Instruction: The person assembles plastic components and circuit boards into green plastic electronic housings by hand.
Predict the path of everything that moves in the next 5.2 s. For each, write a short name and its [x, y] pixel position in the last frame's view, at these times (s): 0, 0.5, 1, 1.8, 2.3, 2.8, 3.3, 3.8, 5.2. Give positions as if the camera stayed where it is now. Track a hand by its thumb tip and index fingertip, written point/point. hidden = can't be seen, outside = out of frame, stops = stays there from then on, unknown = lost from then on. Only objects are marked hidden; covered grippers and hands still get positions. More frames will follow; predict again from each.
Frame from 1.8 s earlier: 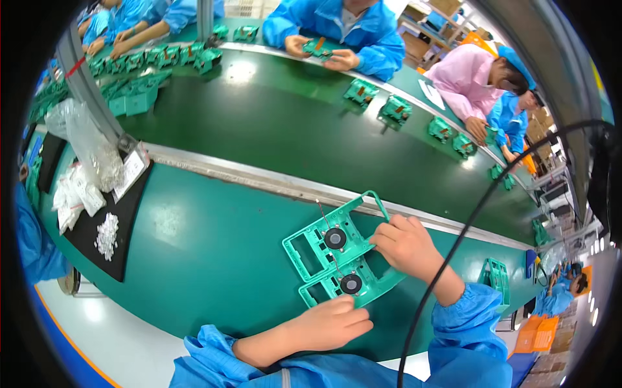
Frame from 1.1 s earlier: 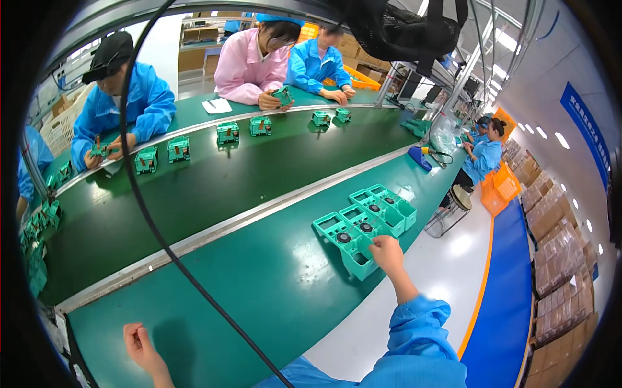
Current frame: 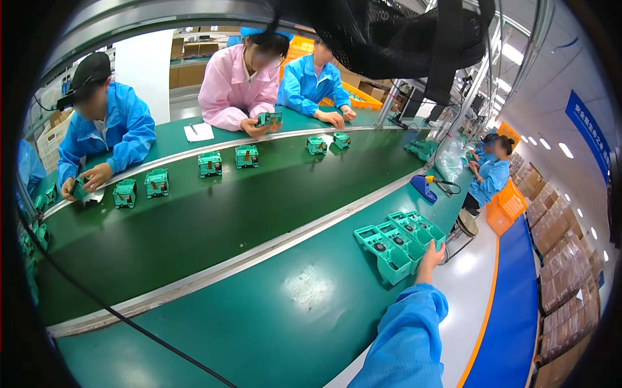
right hand: [433, 240]/[443, 243] [434, 237]/[441, 237] [359, 280]/[408, 250] unknown

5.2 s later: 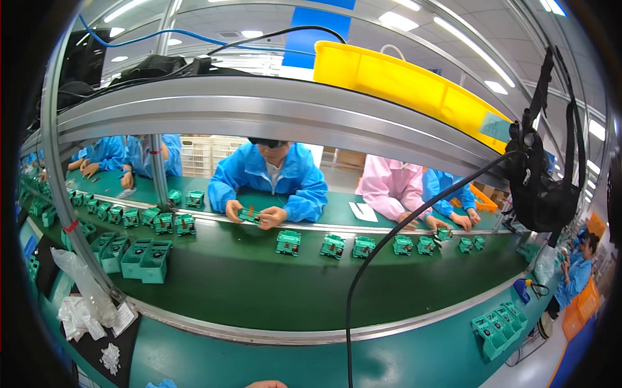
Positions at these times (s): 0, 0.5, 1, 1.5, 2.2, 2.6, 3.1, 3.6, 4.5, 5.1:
green plastic housing with speaker: [155, 262] [155, 262] [162, 264] [287, 326] [291, 375] [296, 387] [296, 384] outside hidden hidden
left hand: outside [208, 317]/[203, 307] [171, 281]/[167, 274] [250, 337]/[253, 296] outside/[284, 379] outside outside outside [121, 376]/[109, 366] [119, 365]/[117, 364]
right hand: outside outside outside [314, 385]/[315, 386] [324, 380]/[330, 378] outside [308, 386]/[313, 385] outside [418, 337]/[430, 323] outside

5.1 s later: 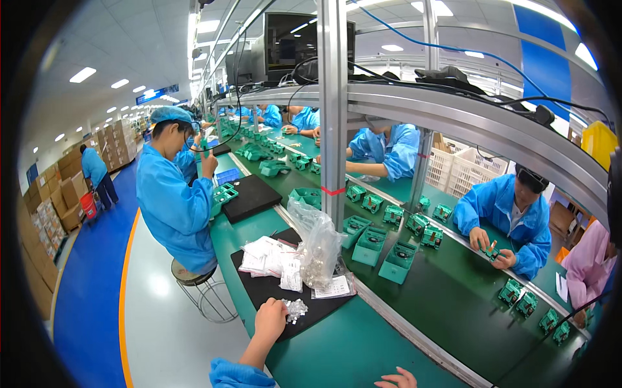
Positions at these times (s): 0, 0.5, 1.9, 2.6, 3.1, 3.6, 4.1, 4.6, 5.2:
green plastic housing with speaker: hidden hidden [405, 381] [413, 383] [413, 383] [413, 383] [413, 383] outside outside
small clear plastic pieces: [287, 308] hidden hidden hidden outside outside outside outside hidden
left hand: [285, 313]/[284, 311] outside/[387, 387] outside outside outside outside outside/[408, 377] outside outside
right hand: outside/[381, 384] [393, 380]/[375, 381] outside outside outside outside outside outside outside

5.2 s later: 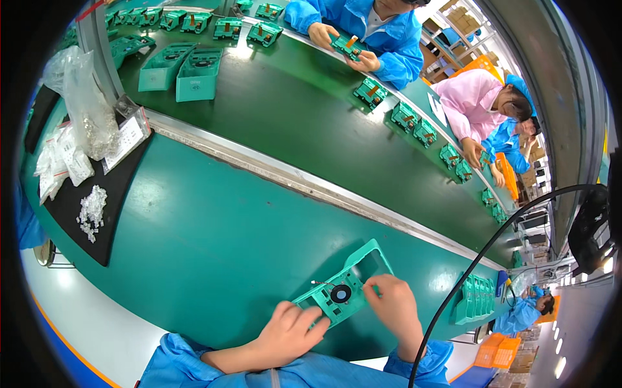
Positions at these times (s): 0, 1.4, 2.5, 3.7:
green plastic housing with speaker: [345, 286] [348, 292] [347, 292] [367, 293]
right hand: [368, 288]/[369, 289] [366, 288]/[369, 291] [366, 282]/[367, 284] [400, 303]/[397, 300]

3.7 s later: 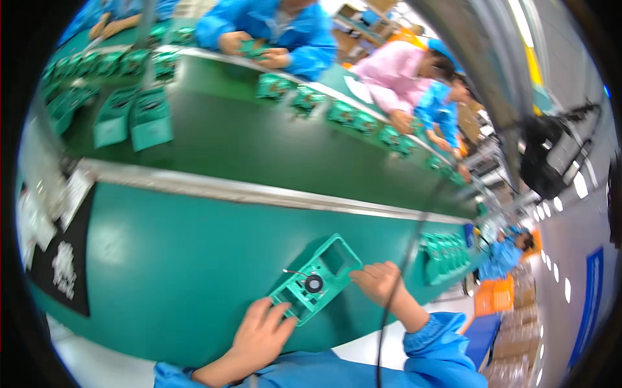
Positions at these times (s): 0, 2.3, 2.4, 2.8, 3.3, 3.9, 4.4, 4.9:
green plastic housing with speaker: [316, 279] [436, 256] stops
green plastic housing with speaker: [115, 117] hidden [122, 113] [214, 218] [266, 242] [261, 247] [264, 252] [262, 291]
right hand: [359, 280]/[355, 278] [253, 271]/[242, 273] [266, 273]/[254, 271] [317, 267]/[313, 270] [324, 263]/[312, 271] [322, 266]/[300, 258] [316, 270]/[300, 268] [336, 271]/[322, 279]

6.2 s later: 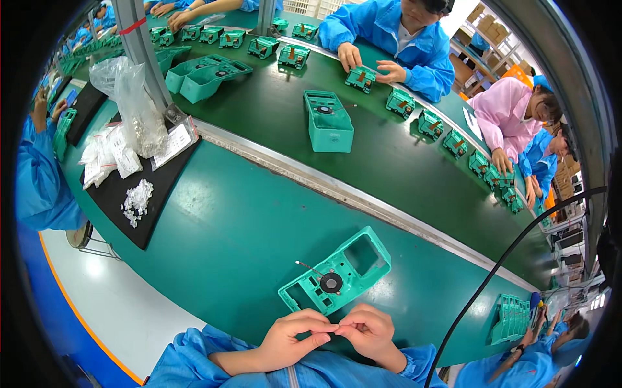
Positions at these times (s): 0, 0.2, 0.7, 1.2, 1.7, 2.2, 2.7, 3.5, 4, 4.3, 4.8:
green plastic housing with speaker: [336, 275] [337, 276] [349, 279] [347, 279] [344, 277] [338, 276] [339, 277] [491, 319] [499, 317] stops
green plastic housing with speaker: [328, 121] [328, 121] [328, 121] [328, 121] [328, 121] [328, 121] [328, 121] [345, 133] [360, 257] [349, 262] [377, 279]
small clear plastic pieces: [335, 329] hidden hidden hidden hidden hidden hidden hidden hidden [390, 284] [381, 306]
left hand: [329, 340]/[337, 328] [321, 329]/[329, 313] [329, 327]/[332, 298] [331, 329]/[332, 306] [328, 326]/[330, 304] [324, 327]/[324, 302] [314, 321]/[314, 295] [320, 147]/[324, 129] [310, 298]/[316, 289] [352, 335]/[360, 313] [373, 320]/[382, 307]
right hand: [333, 328]/[342, 322] [357, 304]/[361, 300] [367, 277]/[370, 279] [366, 275]/[372, 278] [364, 272]/[372, 275] [384, 284]/[378, 273] [389, 291]/[386, 277] [479, 335]/[479, 338] [423, 288]/[426, 277] [397, 290]/[391, 279] [386, 311]/[378, 293]

